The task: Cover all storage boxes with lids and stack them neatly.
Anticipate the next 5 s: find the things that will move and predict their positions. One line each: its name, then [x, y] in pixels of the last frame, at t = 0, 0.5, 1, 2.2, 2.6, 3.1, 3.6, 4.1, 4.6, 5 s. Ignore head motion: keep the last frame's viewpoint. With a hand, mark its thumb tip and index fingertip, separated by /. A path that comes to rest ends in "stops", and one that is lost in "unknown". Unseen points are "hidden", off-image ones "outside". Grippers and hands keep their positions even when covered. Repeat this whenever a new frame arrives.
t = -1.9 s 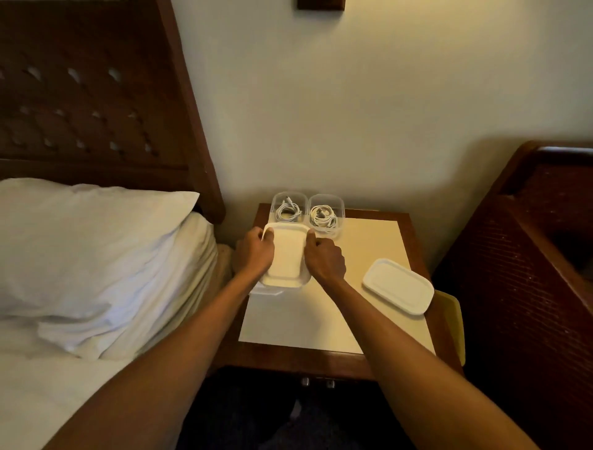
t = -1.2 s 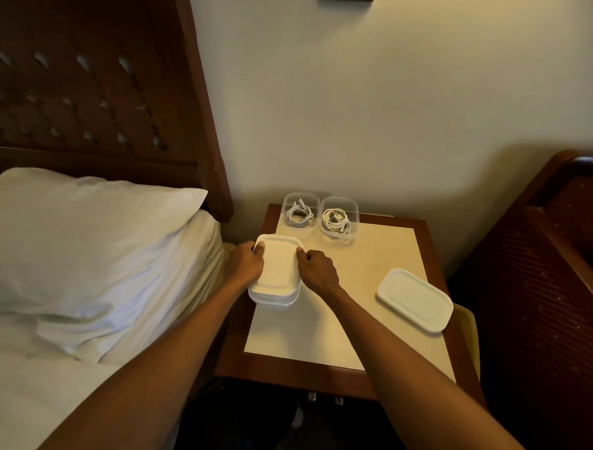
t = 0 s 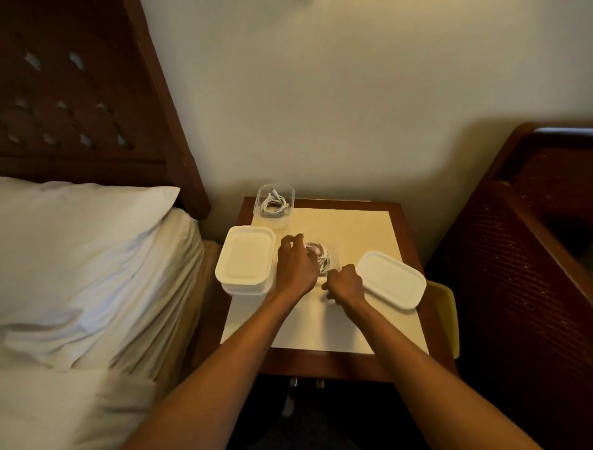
clear plastic box with white cables: [320, 258] [336, 321] [377, 325] [377, 325] [377, 325] [377, 325] [377, 325] [322, 336] [328, 336] [279, 306]
white plastic lid: [391, 279] [391, 279] [385, 275] [387, 290] [381, 264] [319, 290] [324, 289] [319, 291] [329, 284] [289, 236]
left hand: [311, 247]/[301, 232] [303, 301]/[288, 275] [350, 256]/[345, 245] [363, 266]/[360, 259] [352, 238]/[349, 230] [308, 268]/[290, 250] [313, 272]/[298, 253] [312, 274]/[303, 257] [306, 262]/[309, 261] [260, 212]/[265, 207]
right hand: [329, 274]/[336, 276] [339, 305]/[345, 319] [375, 293]/[407, 256] [369, 311]/[413, 275] [356, 278]/[405, 251] [331, 287]/[352, 278] [338, 281]/[345, 276] [343, 283]/[345, 283] [356, 273]/[354, 278] [317, 216]/[316, 223]

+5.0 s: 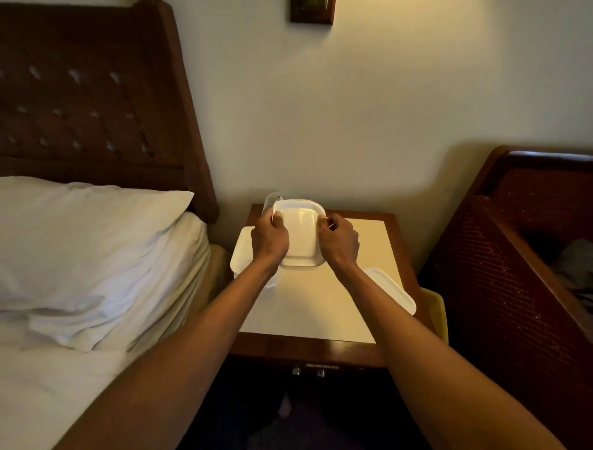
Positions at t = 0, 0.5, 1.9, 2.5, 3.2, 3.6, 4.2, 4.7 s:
clear plastic box with white cables: [295, 283] [253, 261] stops
clear plastic box with coiled cable: [275, 198] [275, 198] [291, 189] [343, 243] [341, 297] [343, 307] stops
white plastic lid: [299, 232] [257, 238] stops
white plastic lid: [392, 290] [392, 290] [392, 290] [392, 290] [392, 290] [384, 296] [384, 272] [326, 290]
left hand: [274, 211]/[278, 208] [239, 222]/[239, 222] [280, 193]/[274, 199] [316, 251]/[310, 243] [311, 280]/[304, 274] [351, 259]/[344, 259] [350, 250]/[343, 245] [309, 277]/[300, 268]
right hand: [324, 216]/[322, 223] [277, 228]/[282, 231] [304, 204]/[303, 204] [351, 262]/[358, 259] [354, 293]/[359, 300] [395, 280]/[401, 270] [406, 271]/[406, 265] [345, 288]/[352, 284]

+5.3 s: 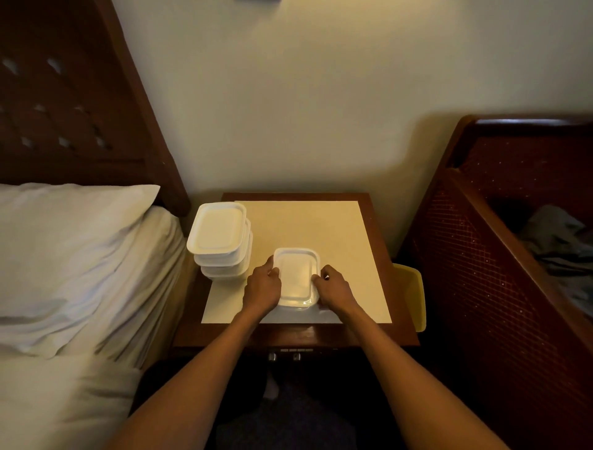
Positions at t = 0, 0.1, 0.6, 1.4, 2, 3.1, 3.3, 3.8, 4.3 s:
clear plastic box with white lid: [224, 272] [224, 272] [224, 272] [224, 272] [224, 272] [224, 272] [221, 271] [233, 267] [242, 258]
clear plastic box with white lid: [221, 261] [221, 261] [221, 261] [221, 261] [221, 261] [221, 261] [217, 260] [229, 255] [238, 246]
clear plastic box with white cables: [218, 253] [218, 253] [218, 253] [218, 253] [218, 253] [218, 253] [214, 247] [226, 243] [234, 233]
clear plastic box with coiled cable: [296, 305] [296, 306] [297, 308] [306, 297] [212, 231] [220, 236] [219, 237] [230, 234] [239, 225]
white plastic lid: [217, 227] [217, 227] [217, 227] [217, 227] [217, 227] [217, 227] [216, 243] [227, 239] [236, 230]
white plastic lid: [296, 276] [296, 276] [298, 276] [303, 266] [218, 204] [216, 210] [217, 210] [227, 207] [236, 203]
left hand: [272, 268]/[273, 254] [272, 268]/[274, 255] [278, 257]/[279, 246] [296, 252]/[284, 254] [198, 197]/[199, 198] [205, 277]/[200, 272] [220, 275]/[218, 272] [215, 271]/[219, 257] [222, 269]/[222, 251]
right hand: [315, 277]/[321, 284] [315, 277]/[322, 283] [318, 281]/[320, 284] [324, 257]/[327, 267] [233, 198]/[240, 204] [251, 265]/[254, 268] [247, 266]/[248, 269] [254, 259]/[256, 265] [261, 252]/[273, 242]

